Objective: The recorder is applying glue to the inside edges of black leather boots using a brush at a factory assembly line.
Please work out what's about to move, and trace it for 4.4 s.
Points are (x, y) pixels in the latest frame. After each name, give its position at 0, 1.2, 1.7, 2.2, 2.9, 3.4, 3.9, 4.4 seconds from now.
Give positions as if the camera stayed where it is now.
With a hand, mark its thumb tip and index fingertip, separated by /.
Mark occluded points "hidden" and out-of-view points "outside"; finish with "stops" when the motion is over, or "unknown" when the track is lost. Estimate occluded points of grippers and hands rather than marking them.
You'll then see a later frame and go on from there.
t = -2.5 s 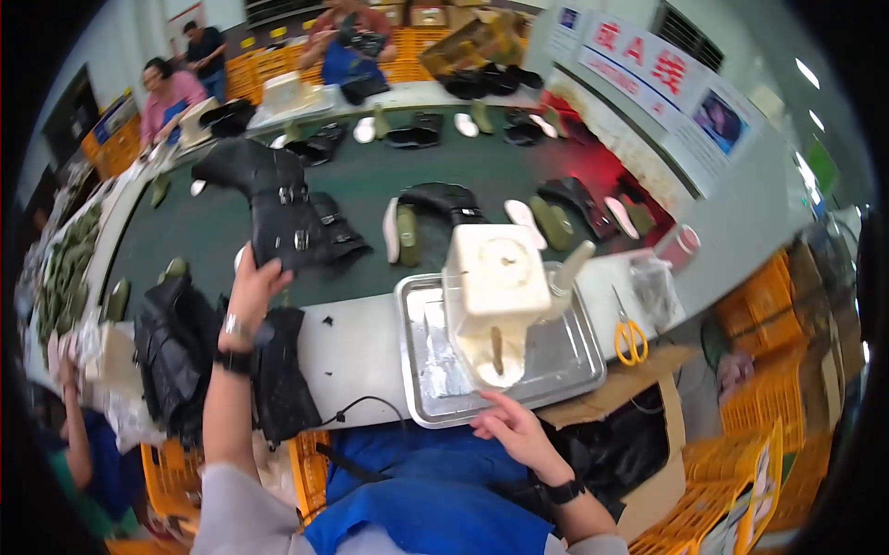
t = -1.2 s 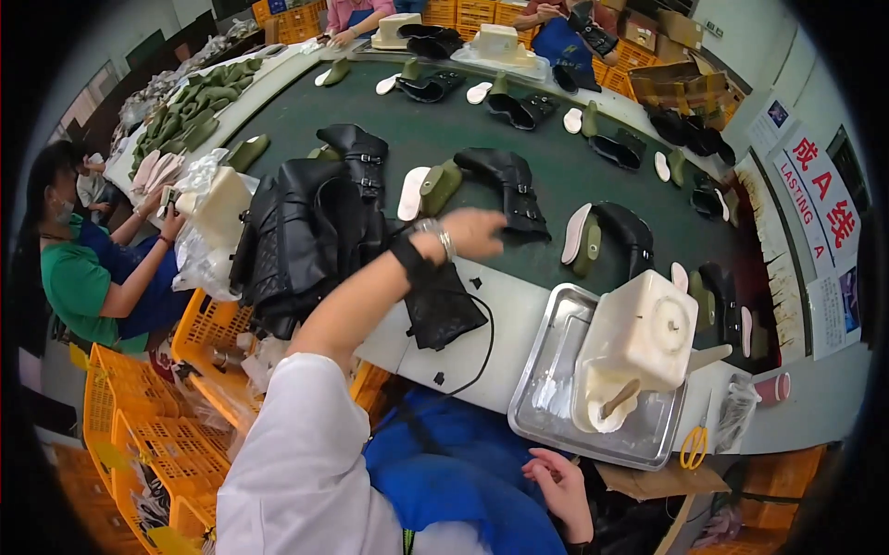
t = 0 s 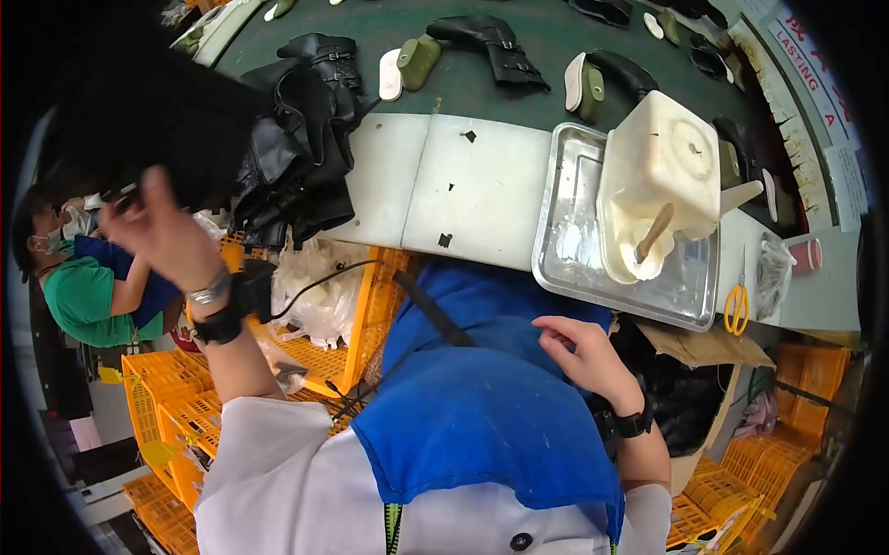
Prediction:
black buckled leather boot upper: (160, 118) (610, 322) (645, 334) (755, 365) (701, 358) (485, 213) (503, 191) (505, 225)
left hand: (154, 177)/(121, 193) (449, 140)/(466, 123) (432, 247)/(447, 230) (568, 335)/(577, 337) (567, 191)/(577, 183) (482, 220)/(460, 179) (478, 175)/(471, 171) (503, 200)/(504, 193)
right hand: (544, 342)/(538, 324) (661, 374)/(685, 333) (694, 397)/(719, 379) (766, 468)/(771, 448) (723, 437)/(753, 398) (525, 254)/(547, 223) (538, 233)/(558, 197) (505, 273)/(509, 251)

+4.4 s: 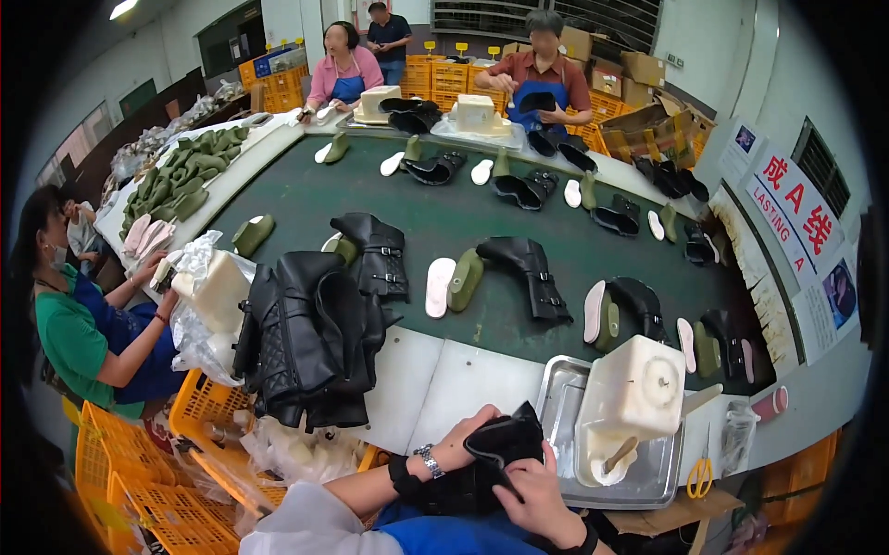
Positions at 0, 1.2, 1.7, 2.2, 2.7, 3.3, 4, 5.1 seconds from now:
black buckled leather boot upper: (500, 451) (491, 462) (487, 470) (505, 473) (521, 480) (525, 489) (509, 481) (532, 464)
wooden-handled glue brush: (620, 454) (620, 454) (614, 442) (641, 464) (661, 470) (635, 466) (640, 435) (634, 448)
left hand: (499, 428)/(500, 420) (429, 487)/(473, 454) (432, 469)/(446, 461) (462, 473)/(482, 461) (500, 496)/(526, 477) (492, 510)/(532, 484) (436, 490)/(497, 465) (488, 488)/(517, 459)
right hand: (496, 488)/(502, 472) (600, 451)/(603, 431) (608, 454)/(626, 440) (637, 458)/(640, 459) (664, 463)/(660, 464) (627, 468)/(629, 461) (625, 437)/(626, 438) (621, 444)/(624, 444)

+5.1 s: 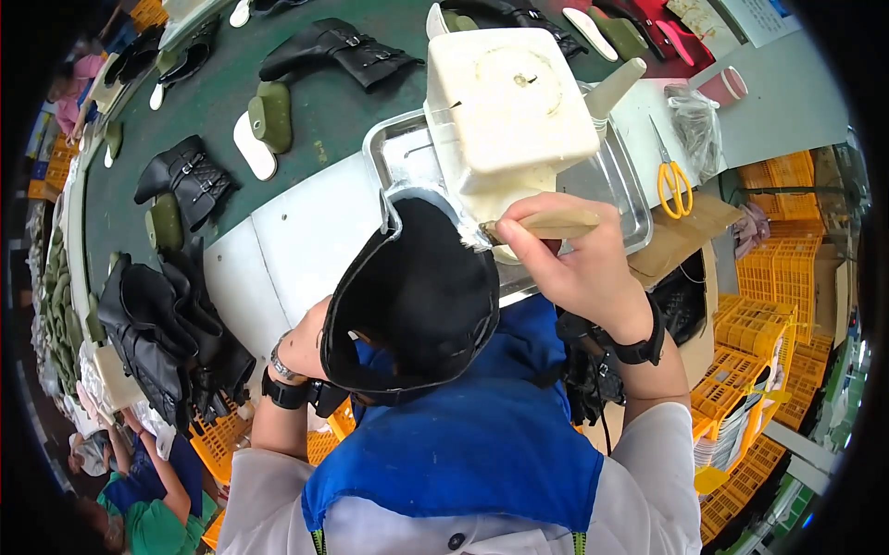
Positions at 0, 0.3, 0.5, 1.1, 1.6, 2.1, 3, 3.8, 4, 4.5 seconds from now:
black buckled leather boot upper: (413, 302) (421, 296) (413, 277) (412, 280) (411, 267) (383, 242) (346, 225) (321, 207) (292, 227) (335, 305)
wooden-handled glue brush: (535, 226) (519, 208) (547, 191) (521, 196) (517, 201) (515, 200) (501, 259) (518, 205) (482, 224) (537, 224)
left hand: (379, 370)/(388, 309) (388, 372)/(390, 273) (381, 344)/(387, 259) (379, 348)/(384, 268) (383, 345)/(385, 259) (372, 309)/(362, 236) (339, 273)/(328, 239) (341, 293)/(283, 214) (298, 311)/(278, 230) (277, 294)/(347, 297)
right hand: (507, 227)/(513, 225) (495, 221)/(499, 218) (520, 196)/(519, 197) (497, 199)/(500, 197) (491, 202)/(491, 195) (489, 205)/(487, 204) (453, 289)/(457, 283) (483, 225)/(483, 221) (462, 242)/(460, 239) (520, 236)/(512, 235)

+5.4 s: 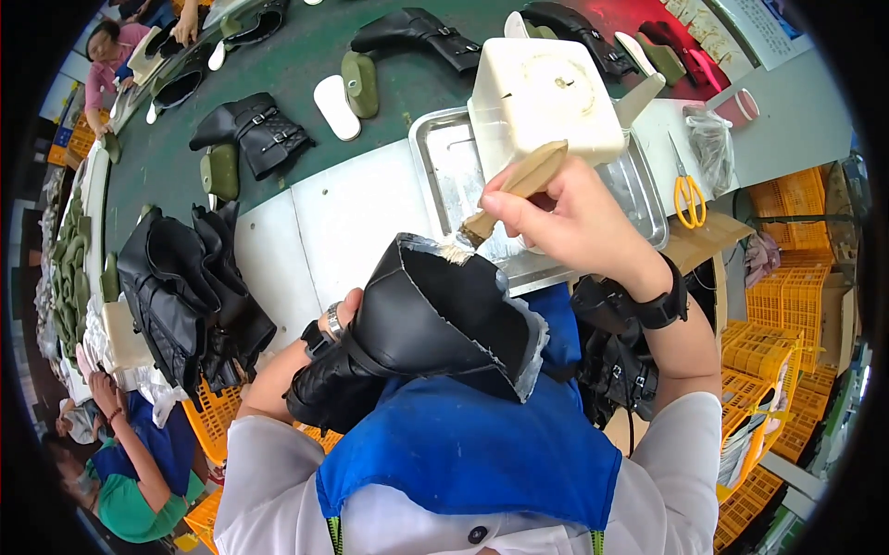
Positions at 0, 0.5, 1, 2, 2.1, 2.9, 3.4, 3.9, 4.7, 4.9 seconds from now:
black buckled leather boot upper: (417, 326) (417, 325) (415, 317) (402, 184) (396, 173) (399, 171) (355, 135) (170, 98) (192, 136) (196, 153)
wooden-handled glue brush: (510, 197) (523, 196) (531, 189) (575, 218) (522, 233) stops
left hand: (488, 330)/(502, 298) (474, 332)/(496, 266) (417, 344)/(449, 257) (402, 266)/(342, 183) (404, 259)/(331, 176) (377, 244)/(305, 189) (314, 248)/(317, 230) (173, 132)/(171, 129) (169, 171)/(155, 187) (177, 93)/(170, 85)
right hand: (489, 207)/(491, 205) (503, 197)/(511, 211) (512, 189)/(509, 199) (573, 229)/(576, 217) (580, 228)/(583, 210) (447, 290)/(441, 242) (438, 265)/(431, 210) (587, 279)/(580, 243) (571, 289)/(565, 264) (564, 297)/(554, 272)

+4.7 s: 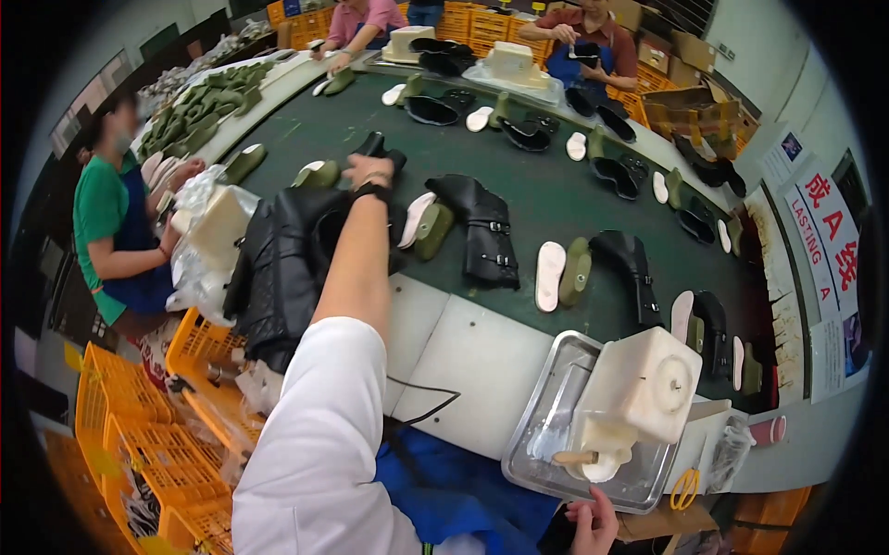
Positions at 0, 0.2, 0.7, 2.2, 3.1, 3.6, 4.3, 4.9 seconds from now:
black buckled leather boot upper: (376, 153) (370, 175) stops
black buckled leather boot upper: (285, 264) (285, 264) (274, 275) (489, 437) (504, 426) (442, 397) (488, 451) (510, 469)
wooden-handled glue brush: (576, 456) (576, 456) (576, 456) (576, 456) (576, 456) (570, 450) (628, 470) (650, 467)
left hand: (348, 168)/(326, 164) (434, 143)/(426, 122) (261, 270)/(243, 281) (436, 498)/(455, 402) (452, 470)/(473, 395) (372, 424)/(429, 376) (435, 481)/(502, 438) (459, 496)/(529, 453)
right hand: (579, 504)/(585, 486) (571, 507)/(576, 488) (549, 515)/(551, 498) (468, 486)/(470, 457) (473, 467)/(503, 424) (562, 471)/(579, 450) (625, 463)/(626, 463) (654, 465)/(644, 455)

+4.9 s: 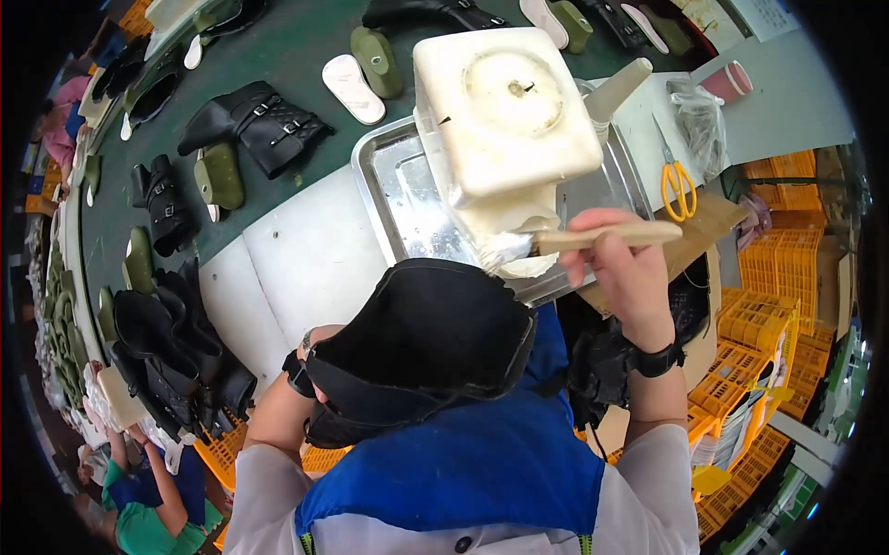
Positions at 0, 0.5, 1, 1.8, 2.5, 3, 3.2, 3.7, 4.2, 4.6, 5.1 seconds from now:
black buckled leather boot upper: (417, 347) hidden hidden (422, 336) (395, 276) (372, 266) (373, 271) (343, 261) (304, 251) (296, 272) (299, 275)
wooden-handled glue brush: (590, 239) (572, 267) (554, 234) (554, 237) (525, 237) (516, 244) (504, 235) (475, 276) (451, 288) stops
right hand: (595, 232)/(570, 224) (559, 271)/(549, 259) (520, 246)/(519, 234) (529, 233)/(526, 231) (498, 231)/(497, 226) (494, 238)/(489, 235) (481, 227)/(482, 226) (448, 271)/(457, 268) (425, 288)/(427, 277) (430, 285)/(428, 280) (426, 286)/(426, 285)

